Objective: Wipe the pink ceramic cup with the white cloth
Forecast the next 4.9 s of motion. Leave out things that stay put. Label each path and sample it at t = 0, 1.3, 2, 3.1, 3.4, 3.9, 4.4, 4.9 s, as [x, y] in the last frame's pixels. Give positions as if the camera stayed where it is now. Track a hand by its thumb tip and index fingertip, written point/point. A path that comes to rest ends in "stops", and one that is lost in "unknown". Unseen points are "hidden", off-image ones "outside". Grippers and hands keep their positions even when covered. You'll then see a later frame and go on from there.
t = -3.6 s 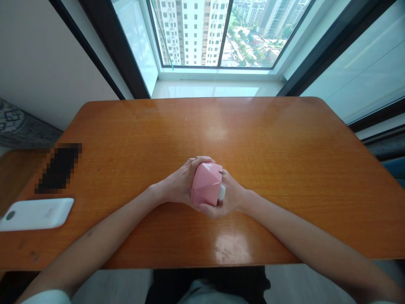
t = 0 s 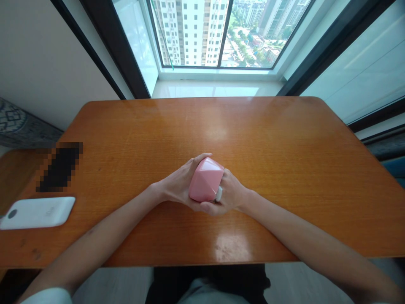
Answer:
pink faceted ceramic cup: [206, 180] [209, 174] [211, 175] [208, 175] [211, 172] [211, 175] [209, 174] [207, 175]
white cloth: [219, 194] [225, 174] [225, 191] [222, 184] [227, 172] [226, 188] [226, 170] [221, 183]
left hand: [203, 216]/[210, 155] [208, 211]/[209, 149] [213, 199]/[212, 154] [207, 198]/[213, 156] [203, 210]/[209, 149] [213, 201]/[211, 151] stops
right hand: [196, 208]/[204, 198] [204, 176]/[210, 182] [217, 147]/[205, 161] [196, 205]/[206, 191] [203, 177]/[214, 183] [209, 152]/[206, 165] [215, 168]/[214, 181] [198, 199]/[211, 191]

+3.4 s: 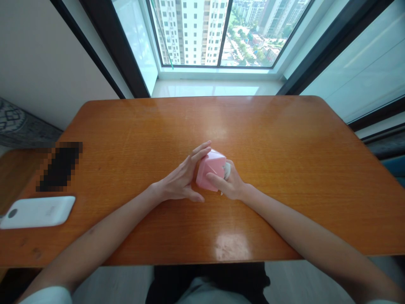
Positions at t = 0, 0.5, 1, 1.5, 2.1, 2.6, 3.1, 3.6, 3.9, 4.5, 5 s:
white cloth: [227, 171] [226, 187] [226, 169] [221, 182] [227, 165] [226, 168] [226, 171] [223, 179] [225, 174] [223, 191] [221, 182]
left hand: [203, 209]/[208, 148] [213, 200]/[211, 150] [212, 199]/[208, 151] [212, 198]/[211, 159] [206, 207]/[206, 145] [212, 193]/[213, 152] [210, 199]/[207, 152] [208, 203]/[208, 150] [207, 209]/[208, 148] [210, 202]/[214, 157] [206, 202]/[209, 150]
right hand: [203, 176]/[214, 182] [209, 151]/[206, 165] [215, 167]/[214, 180] [198, 198]/[211, 190] [207, 161]/[208, 169] unknown

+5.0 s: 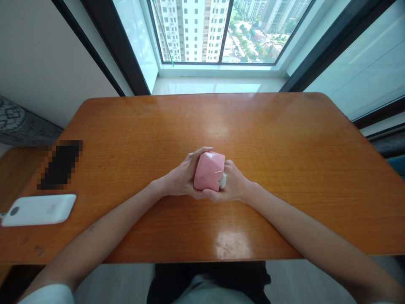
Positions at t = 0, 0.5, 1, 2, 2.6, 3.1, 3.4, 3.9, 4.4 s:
white cloth: [223, 181] [226, 184] [225, 188] [226, 183] [224, 190] [224, 179] [227, 177] [224, 189] [218, 188]
left hand: [207, 200]/[210, 148] [207, 209]/[208, 145] [211, 200]/[215, 154] [206, 211]/[209, 146] [209, 203]/[212, 154] [207, 203]/[210, 147] [204, 213]/[206, 144] [211, 203]/[214, 154] [205, 205]/[212, 152]
right hand: [201, 191]/[212, 185] [214, 150]/[208, 162] [218, 145]/[205, 159] [214, 149]/[207, 161] [215, 162]/[204, 170] [202, 191]/[212, 186] [213, 152]/[208, 169] [220, 145]/[202, 161] [197, 207]/[208, 188]

